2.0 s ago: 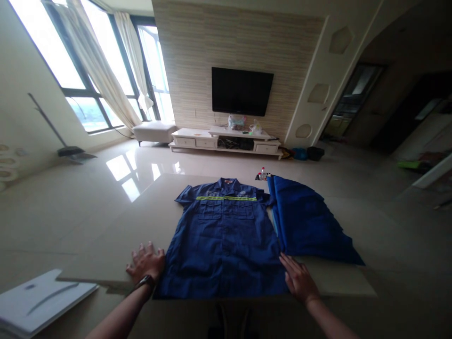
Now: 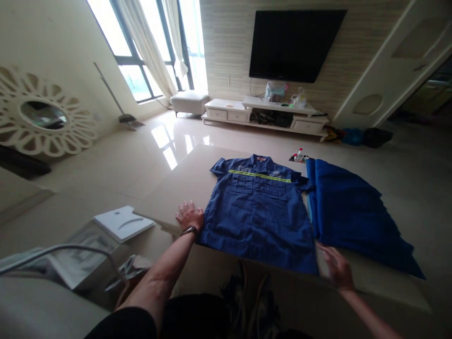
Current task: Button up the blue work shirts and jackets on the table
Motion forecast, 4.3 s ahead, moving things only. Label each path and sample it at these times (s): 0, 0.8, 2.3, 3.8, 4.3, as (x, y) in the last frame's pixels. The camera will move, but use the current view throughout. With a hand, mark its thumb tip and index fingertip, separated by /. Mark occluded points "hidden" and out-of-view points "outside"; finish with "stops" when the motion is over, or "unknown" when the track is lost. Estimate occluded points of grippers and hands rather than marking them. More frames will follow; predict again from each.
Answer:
left hand: (199, 208)/(192, 201) (200, 209)/(193, 199) (200, 209)/(192, 201) (197, 209)/(195, 207) (253, 254)/(252, 245)
right hand: (321, 252)/(314, 246) (185, 234)/(186, 231) (227, 226)/(228, 217) (309, 246)/(302, 233) (310, 246)/(302, 232)

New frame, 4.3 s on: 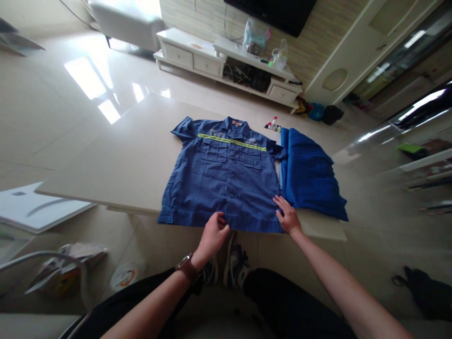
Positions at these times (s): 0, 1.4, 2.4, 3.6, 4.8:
left hand: (226, 225)/(225, 216) (236, 222)/(232, 228) (217, 218)/(218, 210) (218, 213)/(218, 216) (216, 216)/(218, 220)

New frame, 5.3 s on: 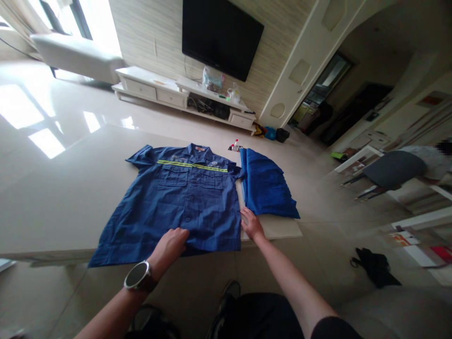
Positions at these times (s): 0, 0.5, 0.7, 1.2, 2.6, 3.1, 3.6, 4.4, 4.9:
blue work shirt with yellow stripe: (189, 196) (192, 201) (189, 207) (191, 201) (195, 201) (195, 202) (195, 204) (196, 209) (196, 209)
left hand: (182, 242)/(185, 244) (187, 238)/(189, 239) (182, 246)/(185, 249) (199, 234)/(202, 233) (210, 230)/(205, 234) (208, 234)/(204, 236) (208, 234)/(207, 233) (207, 231)/(205, 229) (212, 222)/(210, 225)
right hand: (244, 221)/(239, 211) (213, 238)/(210, 233) (196, 263)/(192, 249) (203, 237)/(201, 228) (214, 234)/(210, 240) (213, 234)/(209, 241) (214, 233)/(211, 241) (210, 243)/(208, 249) (214, 231)/(213, 230)

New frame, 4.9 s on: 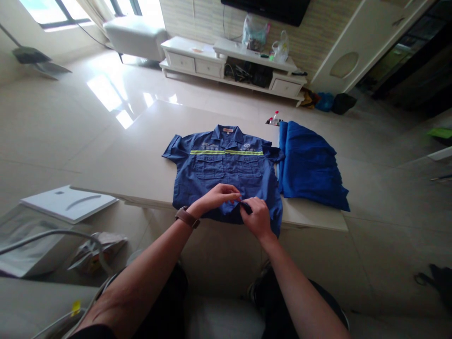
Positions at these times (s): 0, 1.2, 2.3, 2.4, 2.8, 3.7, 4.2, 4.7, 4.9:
blue work shirt with yellow stripe: (226, 182) (227, 182) (227, 183) (227, 182) (226, 182) (226, 183) (228, 185) (226, 193) (227, 195)
left hand: (240, 196)/(239, 199) (236, 199)/(240, 200) (232, 202)/(236, 209) (231, 201)/(236, 209) (231, 202)/(233, 210) (232, 203)/(237, 207) (224, 212)/(231, 215) (232, 211)/(227, 208) (234, 207)/(228, 202)
right hand: (242, 205)/(241, 204) (244, 201)/(242, 201) (241, 206)/(239, 207) (241, 204)/(239, 207) (243, 204)/(242, 207) (243, 206)/(242, 207) (251, 211)/(248, 206) (237, 211)/(237, 211) (239, 205)/(240, 208)

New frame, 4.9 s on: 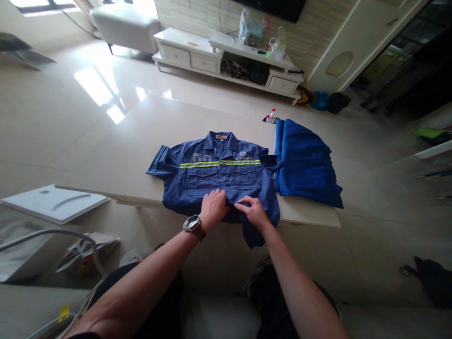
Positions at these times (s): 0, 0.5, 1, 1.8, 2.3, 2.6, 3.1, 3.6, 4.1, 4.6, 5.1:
blue work shirt with yellow stripe: (223, 193) (225, 197) (225, 198) (228, 204) (227, 202) (228, 202) (230, 204) (230, 207) stops
left hand: (230, 206)/(224, 200) (229, 200)/(232, 200) (229, 202)/(231, 208) (227, 217)/(227, 201) (224, 206)/(224, 190) (224, 207)/(228, 194) (230, 209)/(228, 201) (228, 203)/(230, 205) (227, 204)/(231, 206) (223, 201)/(229, 201) (226, 204)/(232, 203)
right hand: (235, 203)/(237, 207) (236, 201)/(237, 200) (238, 202)/(236, 203) (251, 198)/(249, 199) (246, 209)/(238, 205) (236, 208)/(235, 205) (237, 202)/(235, 203) (236, 201)/(235, 202) (234, 204)/(236, 208) (232, 202)/(232, 204) (236, 203)/(235, 205)

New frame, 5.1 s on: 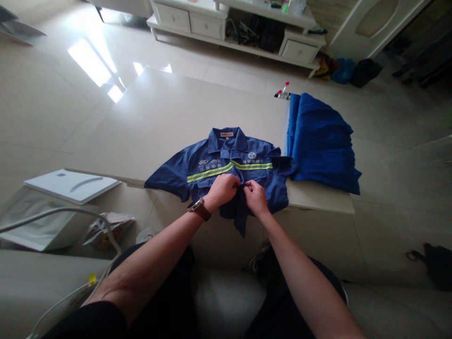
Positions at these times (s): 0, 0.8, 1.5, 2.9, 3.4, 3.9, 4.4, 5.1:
left hand: (233, 188)/(240, 188) (236, 188)/(241, 188) (235, 186)/(240, 186) (236, 187)/(242, 187) (235, 188)/(240, 188) (235, 188)/(239, 190) (235, 189)/(240, 187) (231, 200)/(234, 185)
right hand: (244, 187)/(243, 189) (243, 185)/(244, 187) (240, 186)/(245, 185) (244, 190)/(244, 186) (245, 192)/(243, 187) (246, 192)/(243, 189) (255, 184)/(256, 182) (236, 185)/(240, 180)

